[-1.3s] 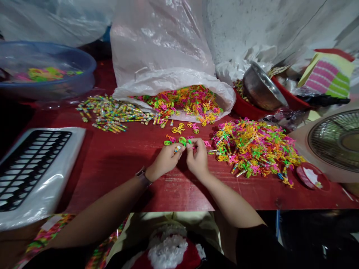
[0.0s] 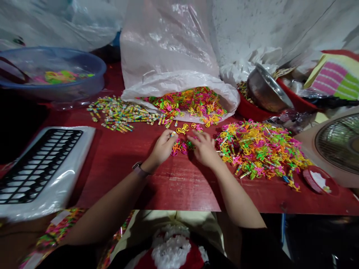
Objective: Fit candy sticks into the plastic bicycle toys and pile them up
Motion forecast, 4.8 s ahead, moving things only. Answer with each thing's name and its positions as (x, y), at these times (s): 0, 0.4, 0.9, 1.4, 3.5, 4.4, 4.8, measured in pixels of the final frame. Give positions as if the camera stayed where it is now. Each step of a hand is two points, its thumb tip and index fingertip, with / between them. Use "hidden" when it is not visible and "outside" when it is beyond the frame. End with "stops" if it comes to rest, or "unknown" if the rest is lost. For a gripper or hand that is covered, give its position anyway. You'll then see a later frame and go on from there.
pink plastic bicycle toy: (196, 128) (199, 132) (193, 144) (191, 145) hidden hidden hidden
yellow plastic bicycle toy: hidden hidden hidden (186, 162) (181, 154) (196, 139) (195, 142)
wrapped candy stick: (173, 134) (180, 139) (186, 147) (183, 147) hidden hidden hidden
bunch of wrapped candy sticks: hidden hidden hidden hidden (156, 128) (182, 144) (180, 144)
left hand: (179, 135)/(176, 137) (184, 141)/(184, 140) (191, 147)/(191, 151) (188, 147)/(188, 148) (163, 125)/(157, 125) (193, 147)/(190, 146) (193, 147)/(191, 150)
right hand: (200, 146)/(191, 137) (197, 139)/(194, 134) (194, 142)/(192, 138) (191, 143)/(189, 142) (178, 160)/(177, 153) (200, 139)/(201, 134) (197, 142)/(195, 138)

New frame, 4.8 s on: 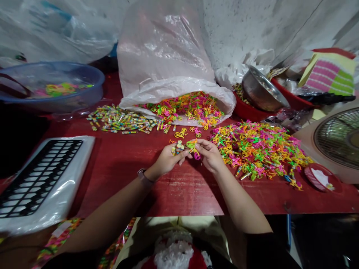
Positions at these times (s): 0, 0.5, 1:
bunch of wrapped candy sticks: (178, 149) (178, 149) (165, 138)
left hand: (191, 151)/(189, 154) (190, 151)/(188, 157) (176, 136)/(169, 137)
right hand: (195, 145)/(193, 142) (191, 145)/(193, 145) (237, 134)/(250, 120)

